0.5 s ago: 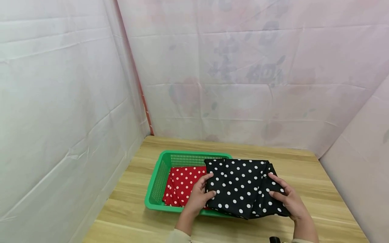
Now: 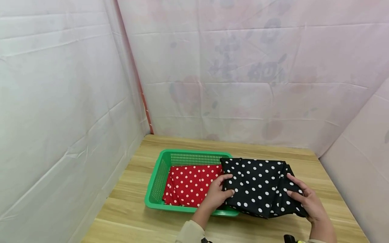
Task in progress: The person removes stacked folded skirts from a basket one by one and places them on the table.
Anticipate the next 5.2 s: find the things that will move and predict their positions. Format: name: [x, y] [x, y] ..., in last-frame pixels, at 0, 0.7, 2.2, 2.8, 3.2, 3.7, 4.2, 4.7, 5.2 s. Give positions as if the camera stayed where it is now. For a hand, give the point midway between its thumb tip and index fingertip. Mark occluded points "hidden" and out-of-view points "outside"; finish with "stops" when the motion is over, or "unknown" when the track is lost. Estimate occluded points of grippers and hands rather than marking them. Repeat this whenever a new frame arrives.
black polka-dot folded skirt: [260, 187] [278, 188] [269, 189] [271, 188] [271, 180] [268, 176] [271, 179] stops
left hand: [238, 185] [261, 188] [257, 194] [257, 192] [259, 184] [260, 178] [264, 176] [251, 179] [231, 177]
right hand: [294, 185] [314, 186] [296, 192] [296, 191] [294, 178] [296, 173] unknown

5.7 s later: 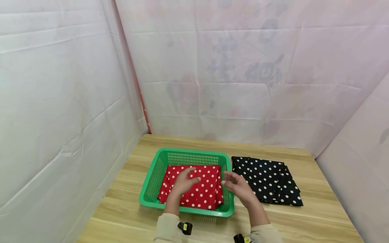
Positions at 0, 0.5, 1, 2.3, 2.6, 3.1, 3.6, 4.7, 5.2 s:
red polka-dot folded skirt: [193, 186] [194, 186] [192, 186] [196, 177] [202, 178] [224, 181] [246, 185] [283, 210] [279, 219]
left hand: [202, 175] [181, 182] [179, 186] [175, 174] [180, 175] [202, 178] [225, 180] [266, 214] [262, 228]
right hand: [228, 178] [215, 183] [209, 186] [220, 174] [229, 176] [253, 180] [278, 183] unknown

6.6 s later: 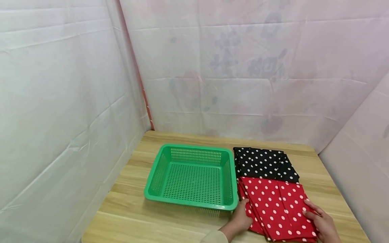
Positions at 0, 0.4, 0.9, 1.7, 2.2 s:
left hand: [256, 213] [260, 212] [270, 209] [227, 190] unknown
right hand: [311, 205] [319, 205] [323, 203] [306, 191] unknown

